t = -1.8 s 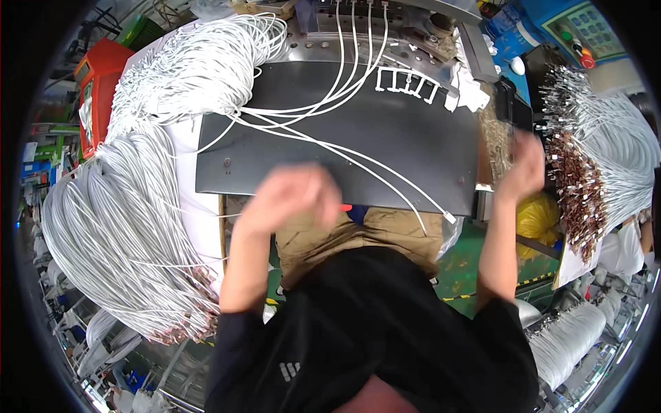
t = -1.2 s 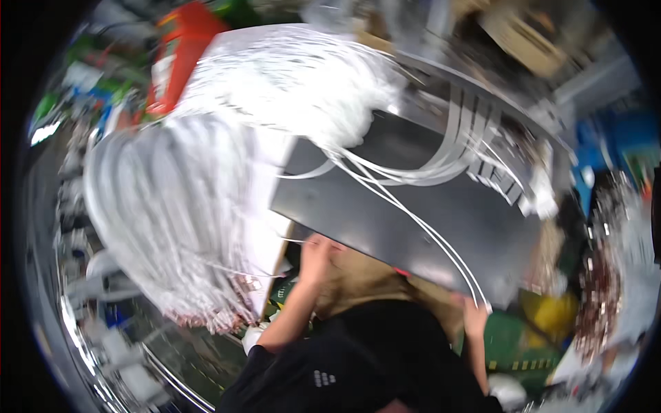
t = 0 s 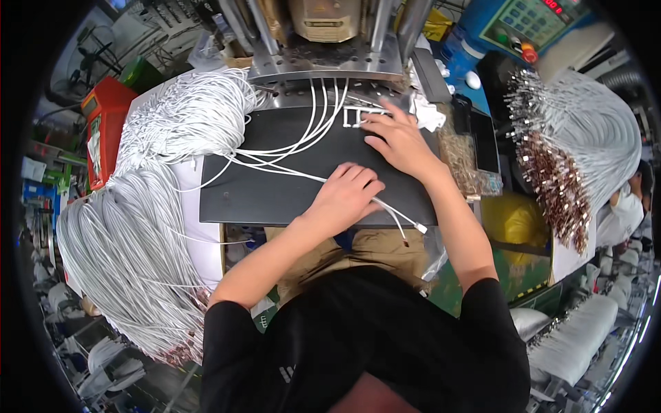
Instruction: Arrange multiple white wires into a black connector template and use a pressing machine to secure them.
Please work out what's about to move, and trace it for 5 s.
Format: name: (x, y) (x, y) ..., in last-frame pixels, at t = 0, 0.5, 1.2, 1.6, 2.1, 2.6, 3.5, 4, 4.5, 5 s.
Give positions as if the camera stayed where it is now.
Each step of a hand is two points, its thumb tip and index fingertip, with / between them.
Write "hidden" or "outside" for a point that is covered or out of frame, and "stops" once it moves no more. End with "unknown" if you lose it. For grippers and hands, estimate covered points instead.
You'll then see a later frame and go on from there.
tied bundle of white cables: hidden hidden hidden (84, 255) (79, 241) (89, 264) (68, 305) hidden hidden hidden
left hand: (371, 206)/(375, 179) (252, 164)/(236, 140) (210, 125)/(192, 105) (71, 212)/(70, 229) (62, 215)/(72, 224) (65, 212)/(76, 207) (59, 326)/(56, 308) unknown
right hand: (382, 138)/(377, 129) (464, 220)/(468, 217) (410, 141)/(412, 135) (401, 172)/(400, 169) (380, 194)/(376, 190) (369, 211)/(366, 206) (351, 205)/(351, 200) (177, 318)/(145, 273) outside (441, 322)/(424, 317)

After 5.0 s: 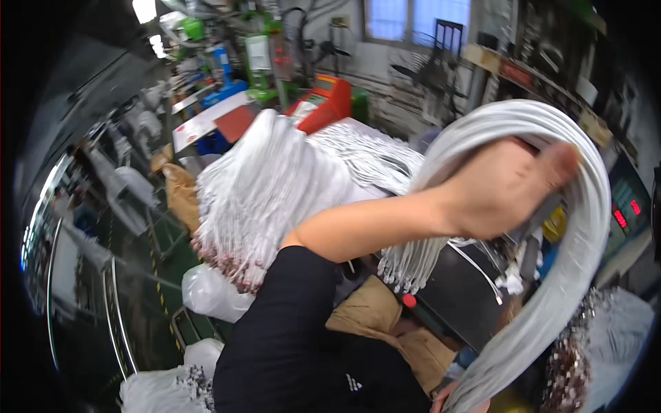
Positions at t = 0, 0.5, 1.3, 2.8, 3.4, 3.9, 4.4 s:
tied bundle of white cables: (537, 122) (394, 108) (417, 246) (416, 274) stops
set of four white cables: hidden hidden hidden (464, 260) (470, 267) (473, 261) (477, 275)
left hand: (564, 155)/(552, 194) (373, 34)/(393, 46) (430, 221)/(419, 223) (453, 252)/(451, 252) (458, 256)/(457, 257) (455, 255)/(456, 251) (469, 267)/(476, 264)
right hand: (455, 390)/(444, 383) (406, 282)/(389, 243) (472, 296)/(481, 288) (485, 300)/(489, 296) (480, 290)/(483, 292) (489, 291)/(494, 285) (491, 285)/(497, 277)

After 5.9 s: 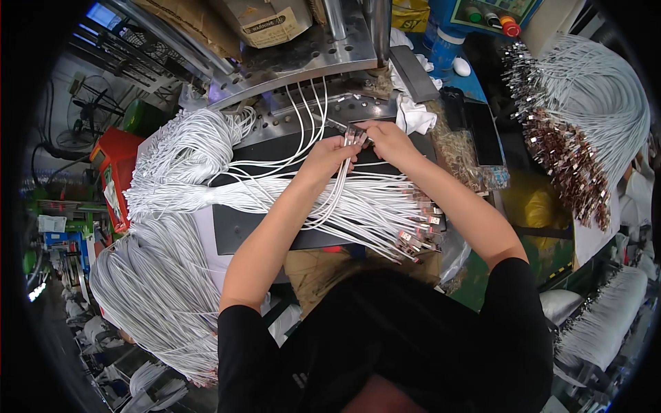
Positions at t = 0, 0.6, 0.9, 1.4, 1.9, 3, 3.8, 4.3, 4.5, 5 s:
metal connector template bar: (351, 128) (354, 121) (356, 125) (364, 129) (364, 133) (365, 140) (311, 99) hidden hidden hidden
set of four white cables: (310, 129) (310, 129) (310, 129) (310, 129) (310, 129) (216, 124) hidden hidden hidden hidden
set of four white cables: (339, 181) (341, 182) (340, 182) (344, 181) (348, 182) (354, 187) (318, 146) (312, 133) (308, 134) (313, 127)
left hand: (359, 148)/(360, 149) (358, 144)/(359, 147) (358, 147)/(357, 150) (353, 142)/(355, 151) (343, 140)/(346, 153) (229, 118)/(228, 108) (343, 177)/(335, 179) (328, 89)/(327, 85) (299, 95)/(294, 81) (303, 89)/(295, 73)
right hand: (369, 128)/(357, 129) (368, 127)/(360, 124) (368, 135)/(362, 128) (368, 144)/(367, 135) (372, 148)/(370, 138) (341, 55)/(345, 46) (350, 92)/(349, 81) (328, 50)/(328, 52) (309, 89)/(312, 72) (333, 88)/(336, 73)

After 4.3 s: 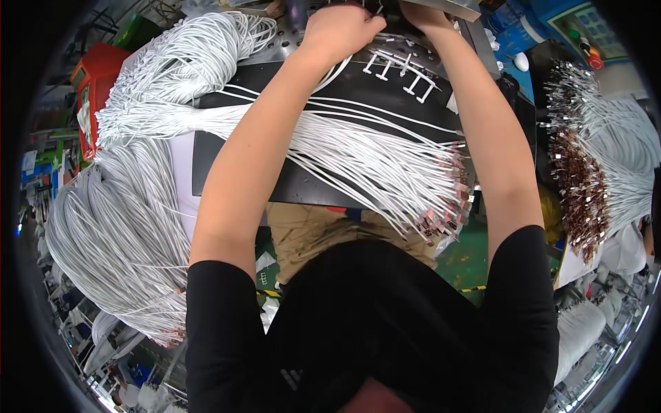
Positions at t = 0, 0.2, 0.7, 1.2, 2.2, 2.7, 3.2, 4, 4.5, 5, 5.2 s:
white plastic runner: (402, 72) (402, 72) (402, 72) (402, 72) (402, 72) (381, 74) hidden hidden hidden hidden hidden
set of four white cables: (339, 67) (334, 67) (345, 63) (378, 55) stops
set of four white cables: hidden hidden hidden hidden hidden hidden (336, 93) (341, 92) (356, 71) (343, 163) (353, 116)
left hand: (371, 24)/(367, 21) (331, 22)/(328, 6) (339, 17)/outside (259, 206)/(272, 212) (265, 208)/(279, 214) (387, 161)/(388, 114) (285, 102)/(275, 94) (301, 89)/(299, 85) (322, 88)/(313, 94) (401, 125)/(404, 134) (381, 67)/(390, 75)
right hand: outside (349, 18)/(356, 2) (373, 26)/(380, 13) (422, 234)/(421, 219) (426, 225)/(424, 225) (401, 102)/(397, 89) (466, 219)/(465, 221) (384, 105)/(383, 94) (422, 94)/(421, 84) (393, 87)/(381, 93) (406, 106)/(413, 110)

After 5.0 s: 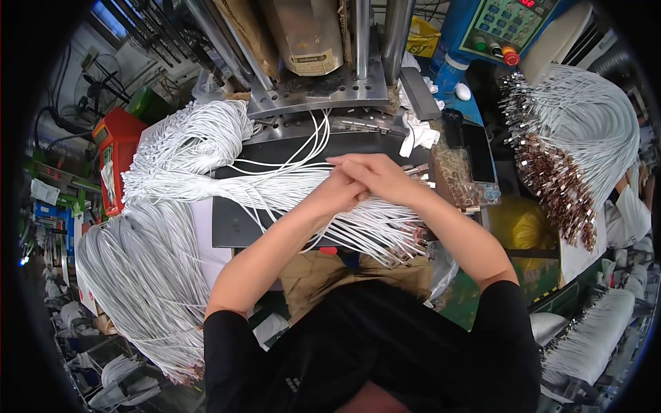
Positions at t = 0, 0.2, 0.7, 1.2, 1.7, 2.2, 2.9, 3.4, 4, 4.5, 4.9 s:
metal connector template bar: (362, 126) (362, 126) (357, 129) (359, 130) (358, 134) (363, 140) (368, 142) (369, 146) (368, 144) (356, 155) (356, 155)
set of four white cables: (330, 212) (336, 175) (335, 181) (343, 184) (345, 182) (347, 183) (349, 183) (350, 186) (348, 187) stops
left hand: (371, 175)/(377, 182) (350, 132)/(359, 137) (346, 145)/(348, 147) (360, 160)/(361, 167) (355, 154)/(359, 159) (357, 152)/(359, 161) (359, 158)/(360, 166) (349, 154)/(348, 167) (351, 148)/(351, 167) (333, 104)/(322, 105) (347, 134)/(341, 127)
right hand: (358, 147)/(353, 153) (376, 160)/(384, 162) (374, 147)/(370, 127) (373, 140)/(365, 138) (370, 142)/(367, 139) (366, 150)/(368, 142) (372, 158)/(373, 148) (374, 159)/(372, 149) (374, 163)/(373, 152) (351, 88)/(352, 79) (347, 59)/(351, 52)

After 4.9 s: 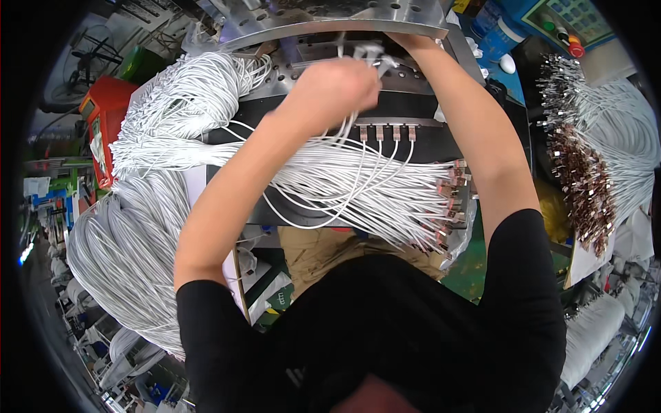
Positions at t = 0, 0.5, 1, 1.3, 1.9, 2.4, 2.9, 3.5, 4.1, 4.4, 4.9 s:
metal connector template bar: (387, 121) (387, 121) (348, 49) hidden hidden hidden hidden hidden hidden hidden hidden
set of four white cables: (374, 173) (374, 173) (347, 102) (343, 42) (345, 88) stops
white cloth rag: hidden hidden (427, 104) (418, 86) (435, 92) stops
left hand: (373, 93)/(365, 84) (355, 161)/(355, 152) (371, 141)/(359, 146) (371, 60)/(359, 62) (335, 48)/(329, 24) (325, 58)/(319, 43) (270, 225)/(283, 228) (271, 228)/(275, 231) (308, 234)/(320, 243) (390, 191)/(390, 158) (311, 139)/(298, 134)
right hand: (375, 4)/outside (413, 85)/(415, 67) (391, 45)/(391, 34) (377, 3)/(384, 2) (347, 48)/(351, 24) (372, 73)/(371, 50) (440, 245)/(441, 241) (433, 239)/(438, 223) (492, 208)/(481, 217) (406, 122)/(400, 110) (504, 218)/(497, 216)

